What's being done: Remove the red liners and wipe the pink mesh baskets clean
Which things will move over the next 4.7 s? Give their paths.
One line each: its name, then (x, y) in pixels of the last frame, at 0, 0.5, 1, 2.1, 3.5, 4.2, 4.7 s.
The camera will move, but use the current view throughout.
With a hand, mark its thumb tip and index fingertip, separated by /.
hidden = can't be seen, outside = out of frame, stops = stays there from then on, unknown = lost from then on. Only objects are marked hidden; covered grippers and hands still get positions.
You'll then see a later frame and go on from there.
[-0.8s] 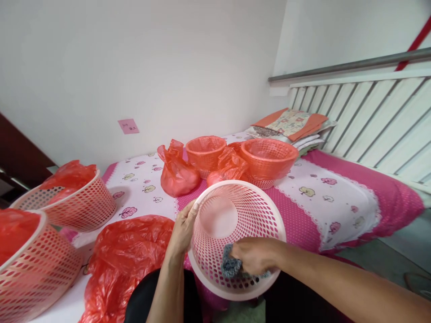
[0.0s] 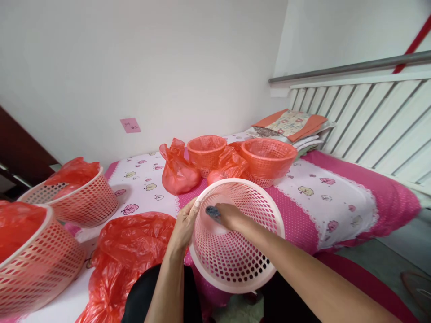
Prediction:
light pink mesh basket: (234, 235) (232, 233) (234, 232) (227, 226) (230, 228) stops
gray cleaning cloth: (218, 241) (209, 233) (229, 243) (256, 219) hidden hidden (222, 213)
left hand: (201, 200)/(209, 195) (200, 199)/(207, 194) (200, 200)/(207, 195) (193, 204)/(197, 194) (197, 204)/(202, 196) stops

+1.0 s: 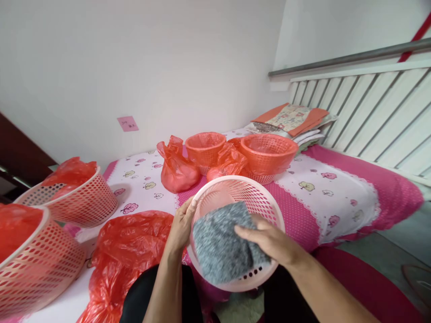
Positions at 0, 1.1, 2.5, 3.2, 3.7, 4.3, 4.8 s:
light pink mesh basket: (234, 231) (227, 224) (230, 226) stops
gray cleaning cloth: (228, 242) (256, 217) hidden hidden (221, 211) (212, 228) (210, 247)
left hand: (198, 199)/(206, 193) (191, 202)/(196, 193) (195, 203)/(201, 194) stops
right hand: (233, 226)/(224, 226) (261, 210)/(257, 205) unknown

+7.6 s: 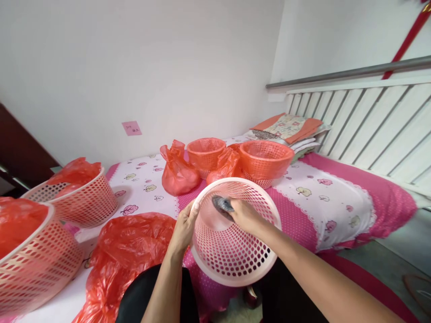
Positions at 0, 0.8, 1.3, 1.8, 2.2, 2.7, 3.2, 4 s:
light pink mesh basket: (233, 231) (235, 231) (231, 229) (223, 218) (226, 222) (230, 224) stops
gray cleaning cloth: (223, 206) (239, 203) (251, 200) (250, 213) (262, 207) (233, 216) (215, 222) (226, 254)
left hand: (200, 201)/(206, 195) (201, 203)/(209, 196) (198, 201)/(205, 194) (191, 206)/(191, 197) (196, 211)/(197, 196) (196, 199)/(203, 191) (199, 200)/(206, 193) (199, 200)/(206, 194)

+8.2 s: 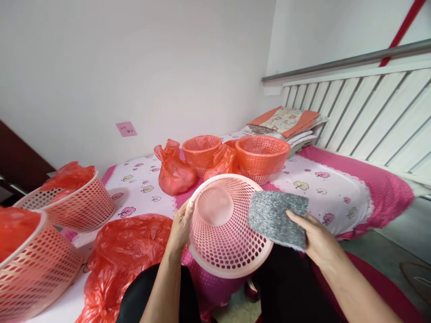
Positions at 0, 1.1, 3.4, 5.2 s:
light pink mesh basket: (228, 224) (218, 229) (225, 234) (226, 235)
gray cleaning cloth: (277, 218) (257, 252) hidden hidden
left hand: (195, 200)/(202, 193) (183, 209)/(184, 196) (193, 206)/(199, 196) (196, 206)/(203, 197)
right hand: (284, 211)/(278, 209) (263, 242)/(257, 239) unknown

